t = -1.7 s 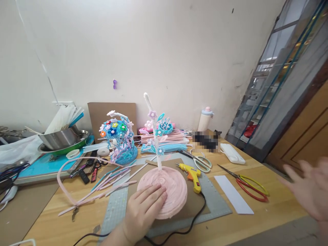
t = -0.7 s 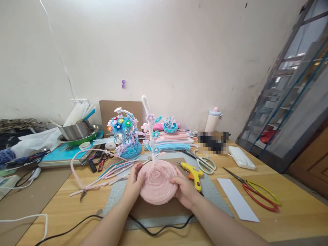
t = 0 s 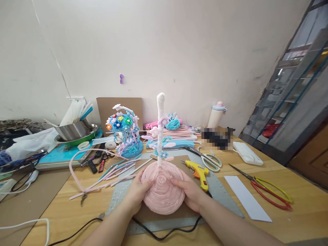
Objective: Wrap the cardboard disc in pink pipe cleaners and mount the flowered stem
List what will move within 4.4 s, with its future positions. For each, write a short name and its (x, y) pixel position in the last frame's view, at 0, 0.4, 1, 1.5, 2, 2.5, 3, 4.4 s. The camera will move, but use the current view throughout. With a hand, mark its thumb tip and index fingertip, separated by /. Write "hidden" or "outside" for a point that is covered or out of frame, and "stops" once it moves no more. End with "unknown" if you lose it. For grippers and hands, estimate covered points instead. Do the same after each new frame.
left hand: (156, 178)/(153, 166) (155, 178)/(149, 167) (152, 178)/(150, 166) (153, 179)/(151, 165) (156, 182)/(159, 175) (156, 184)/(159, 173) (156, 182)/(159, 169) (155, 179)/(155, 170)
right hand: (171, 178)/(167, 167) (172, 178)/(169, 167) (170, 175)/(166, 167) (170, 176)/(164, 170) (170, 181)/(165, 175) (175, 169)/(168, 172) (189, 162)/(186, 160) (243, 163)/(245, 173)

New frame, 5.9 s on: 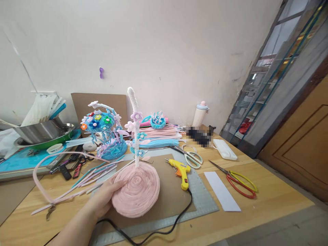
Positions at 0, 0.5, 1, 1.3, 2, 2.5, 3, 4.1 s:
pink pipe-cleaner disc with flowered white stem: (136, 182) (134, 181) (129, 179) (124, 176) stops
left hand: (130, 180)/(133, 171) (129, 178)/(132, 168) (121, 171)/(122, 163) (115, 170)/(116, 162) (114, 169)/(115, 161) (114, 169)/(117, 162) (115, 171)/(119, 162) (115, 172)/(119, 166)

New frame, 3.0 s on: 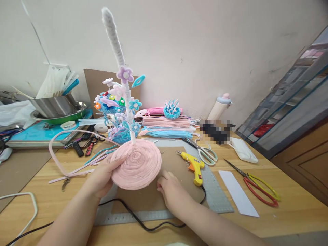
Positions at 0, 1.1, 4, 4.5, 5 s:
pink pipe-cleaner disc with flowered white stem: (136, 158) (136, 159) (154, 172) stops
left hand: (129, 155)/(131, 146) (129, 156)/(132, 150) (144, 149)/(145, 148) (208, 196)/(195, 172) unknown
right hand: (161, 187)/(157, 191) (128, 184)/(127, 176) (229, 181)/(215, 178) unknown

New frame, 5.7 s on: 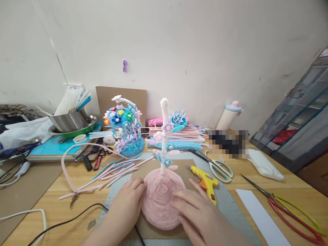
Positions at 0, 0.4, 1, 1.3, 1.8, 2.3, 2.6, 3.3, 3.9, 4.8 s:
pink pipe-cleaner disc with flowered white stem: (163, 191) (164, 190) (169, 193) stops
left hand: (142, 192)/(149, 191) (140, 193)/(148, 190) (137, 197)/(148, 198) (136, 198)/(154, 192) (134, 197)/(152, 190) (131, 206)/(153, 192) (133, 206)/(155, 192) (151, 199)/(153, 186) (150, 200)/(153, 194) (149, 200)/(154, 196)
right hand: (184, 215)/(173, 211) (171, 239)/(165, 215) (183, 217)/(178, 214) (192, 215)/(180, 215) (191, 218)/(180, 215) (191, 217)/(180, 214) (194, 218)/(180, 215) (166, 203)/(159, 202) (160, 198)/(156, 199) (159, 205)/(153, 195)

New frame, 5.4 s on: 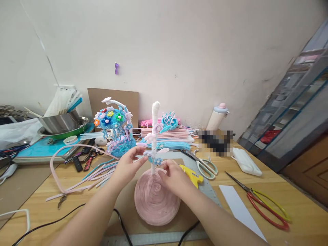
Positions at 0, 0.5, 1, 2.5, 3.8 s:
left hand: (148, 157)/(146, 151) (153, 160)/(149, 163) (151, 161)/(148, 161) (149, 160)/(149, 156) (149, 156)/(145, 148)
right hand: (163, 171)/(163, 170) (162, 173)/(161, 162) (161, 175)/(159, 166) (159, 164)/(158, 162) (164, 154)/(165, 146)

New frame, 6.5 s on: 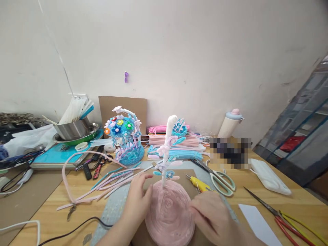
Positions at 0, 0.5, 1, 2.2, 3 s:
left hand: (148, 185)/(152, 178) outside/(199, 226) (188, 239)/(201, 243) (165, 142)/(169, 141) (165, 145)/(168, 149)
right hand: (193, 209)/(189, 218) (169, 227)/(158, 211) outside (171, 124)/(167, 121) (169, 120)/(177, 144)

